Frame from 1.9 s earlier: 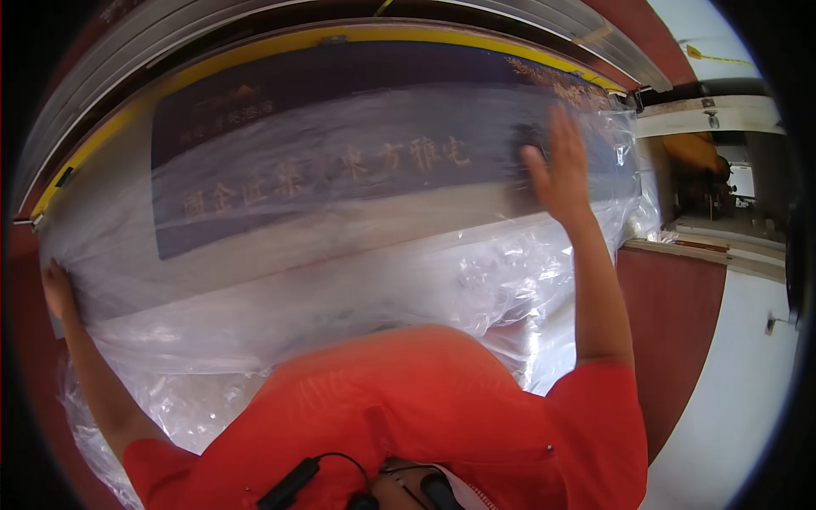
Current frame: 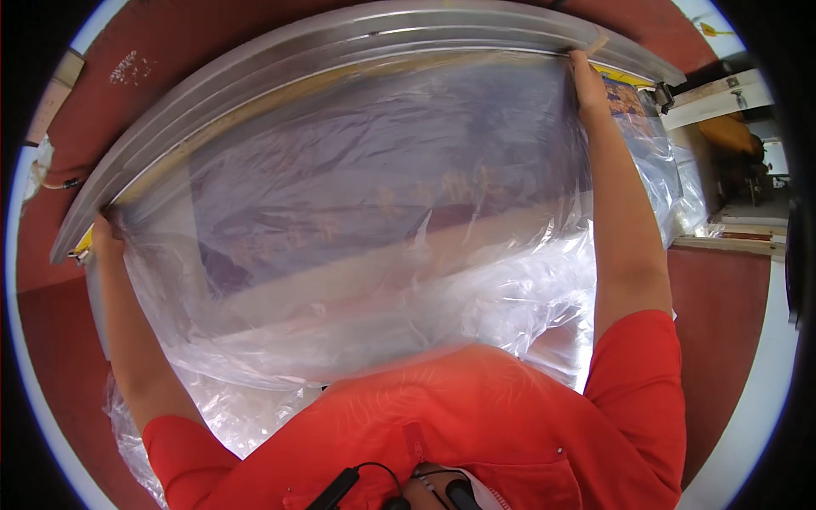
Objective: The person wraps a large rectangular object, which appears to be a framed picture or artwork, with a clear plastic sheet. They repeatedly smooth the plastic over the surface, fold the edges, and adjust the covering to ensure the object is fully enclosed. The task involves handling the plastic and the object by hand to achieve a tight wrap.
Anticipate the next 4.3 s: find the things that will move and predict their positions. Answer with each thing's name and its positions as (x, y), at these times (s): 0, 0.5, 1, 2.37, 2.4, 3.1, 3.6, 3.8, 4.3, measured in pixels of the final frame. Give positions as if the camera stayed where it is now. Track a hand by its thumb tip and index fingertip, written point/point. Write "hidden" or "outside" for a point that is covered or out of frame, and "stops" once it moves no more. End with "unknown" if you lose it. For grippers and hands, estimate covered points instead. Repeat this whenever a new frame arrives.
large clear plastic sheet: (363, 217) (358, 257) (452, 265) (391, 287) (392, 288) (349, 231) stops
left hand: (99, 205)/(108, 200) (87, 285)/(85, 277) (308, 230)/(298, 239) (123, 324)/(124, 326) (118, 327)/(120, 327) (93, 221)/(98, 224) (102, 210)/(111, 216) (102, 213)/(107, 219) (100, 214)/(109, 208)
right hand: (576, 51)/(569, 60) (457, 86)/(463, 97) (563, 128)/(579, 122) (554, 135)/(566, 125) (559, 126)/(569, 120) (543, 45)/(552, 55) (556, 47)/(554, 57) (554, 46)/(551, 54) (531, 42)/(520, 52)

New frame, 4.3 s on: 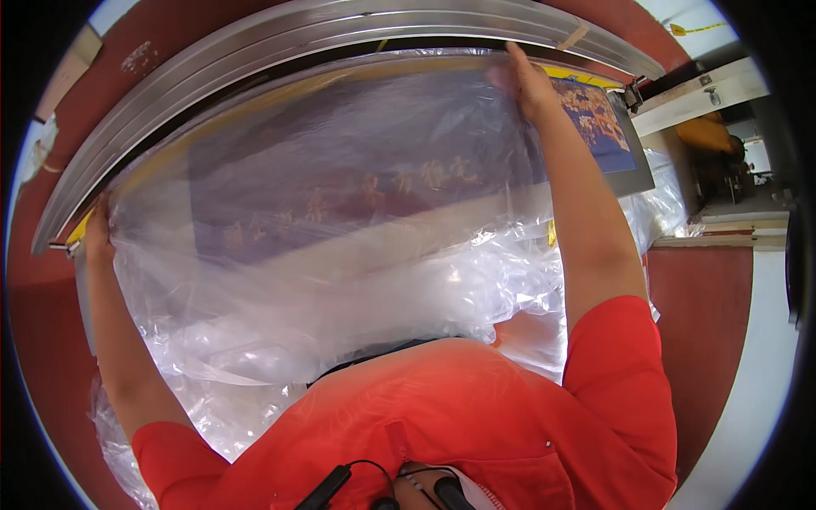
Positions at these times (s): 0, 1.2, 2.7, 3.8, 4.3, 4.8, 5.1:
large clear plastic sheet: (338, 217) (342, 346) (468, 200) (461, 225) (483, 225) (523, 308) (434, 283)
left hand: (98, 199)/(106, 195) (104, 411)/(110, 404) (118, 271)/(107, 259) (99, 267)/(89, 258) (123, 231)/(115, 216) (535, 367)/(545, 306) (200, 177)/(211, 154)
right hand: (508, 53)/(499, 62) (500, 349)/(509, 333) (644, 163)/(645, 152) (556, 254)/(564, 254) (587, 304)/(590, 303) (585, 398)/(571, 376) (582, 318)/(576, 312)

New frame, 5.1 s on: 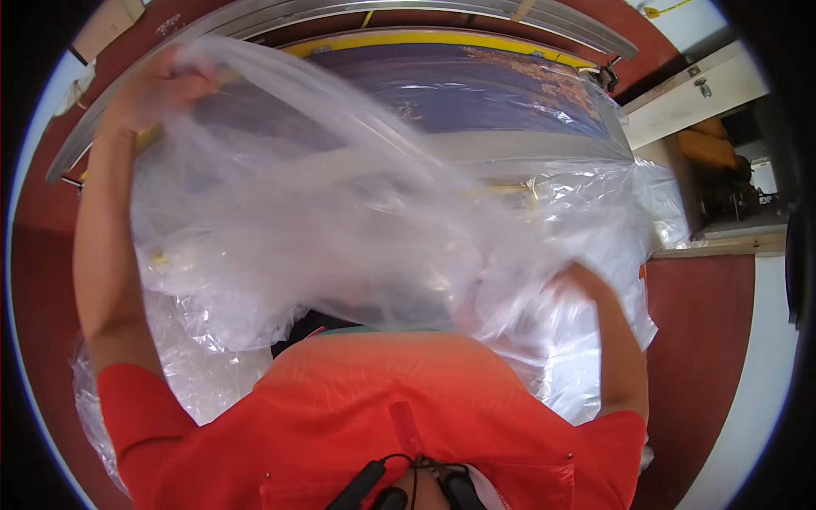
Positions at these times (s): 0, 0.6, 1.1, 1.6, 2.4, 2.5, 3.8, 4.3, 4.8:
large clear plastic sheet: (376, 204) (399, 185) (287, 217) (309, 212) (310, 219) (309, 220) (302, 213) (328, 206) (321, 197)
left hand: (204, 87)/(214, 78) (172, 112)/(180, 105) (121, 235)/(122, 223) (188, 191)/(168, 169) (179, 198)/(153, 184) (177, 197)/(151, 184) (121, 210)/(114, 207) (101, 230)/(97, 229) (66, 253)/(75, 246)
right hand: (556, 291)/(551, 286) (532, 224)/(534, 203) (468, 112)/(475, 83) (554, 126)/(559, 105) (547, 120)/(551, 101) (546, 120)/(550, 101) (467, 127)/(472, 95) (424, 119)/(434, 82) (432, 66)/(438, 70)

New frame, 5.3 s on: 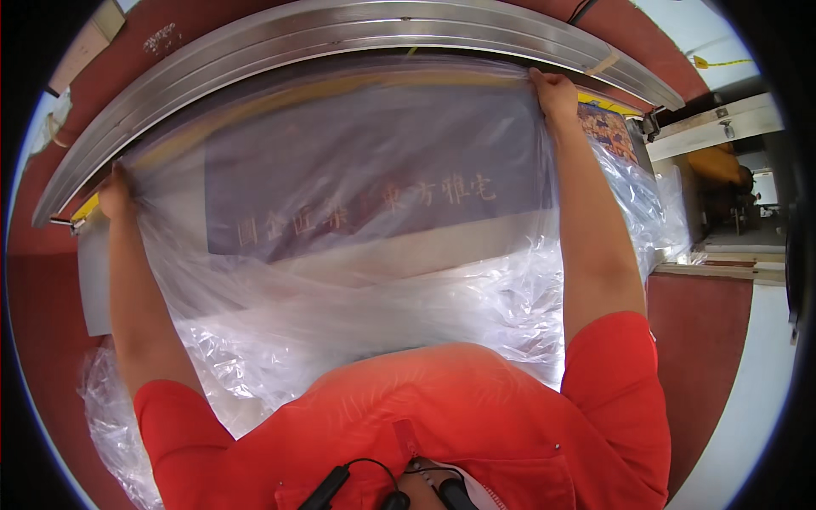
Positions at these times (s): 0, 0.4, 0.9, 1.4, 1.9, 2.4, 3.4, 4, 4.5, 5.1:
large clear plastic sheet: (363, 217) (352, 221) (352, 223) (362, 253) (374, 270) (365, 286) (401, 266) (376, 262) (336, 258) (336, 229)
left hand: (112, 169)/(110, 182) (105, 183)/(112, 193) (100, 182)/(109, 186) (210, 130)/(208, 117) (139, 258)/(136, 270) (121, 275)/(119, 289) (135, 225)/(129, 232) (112, 280)/(112, 284) (77, 280)/(80, 274) (122, 162)/(127, 175)
right hand: (533, 69)/(541, 81) (552, 78)/(547, 83) (505, 78)/(509, 85) (421, 108)/(420, 112) (456, 225)/(468, 178) (552, 177)/(557, 166) (488, 184)/(514, 135) (509, 118)/(520, 100) (532, 93)/(529, 102) (554, 76)/(549, 87)

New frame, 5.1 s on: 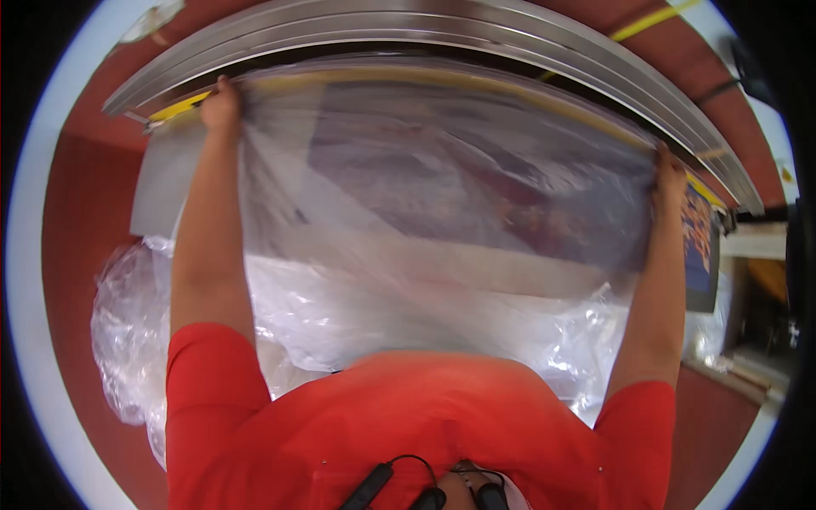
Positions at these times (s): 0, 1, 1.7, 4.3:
large clear plastic sheet: (427, 217) (395, 245) (497, 294) (496, 271)
left hand: (223, 79)/(225, 94) (180, 209)/(180, 219) (190, 18)/(233, 10) (188, 138)/(180, 139)
right hand: (664, 144)/(656, 152) (677, 161)/(682, 164) (781, 310)/(786, 300) unknown

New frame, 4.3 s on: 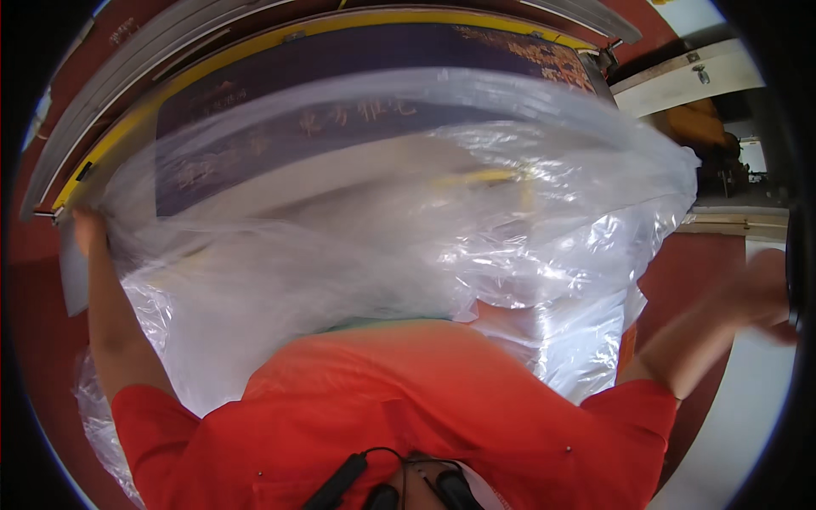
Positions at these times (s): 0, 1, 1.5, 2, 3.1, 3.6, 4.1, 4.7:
large clear plastic sheet: (395, 210) (342, 194) (238, 248) (255, 248) (345, 225) (332, 210) (327, 209) (315, 185)
left hand: (86, 212)/(81, 216) (78, 265)/(73, 264) (79, 232)/(78, 235) (80, 219)/(82, 225) (81, 227)/(77, 235) (81, 232)/(79, 244) (73, 270)/(71, 271) (50, 294)/(50, 288)

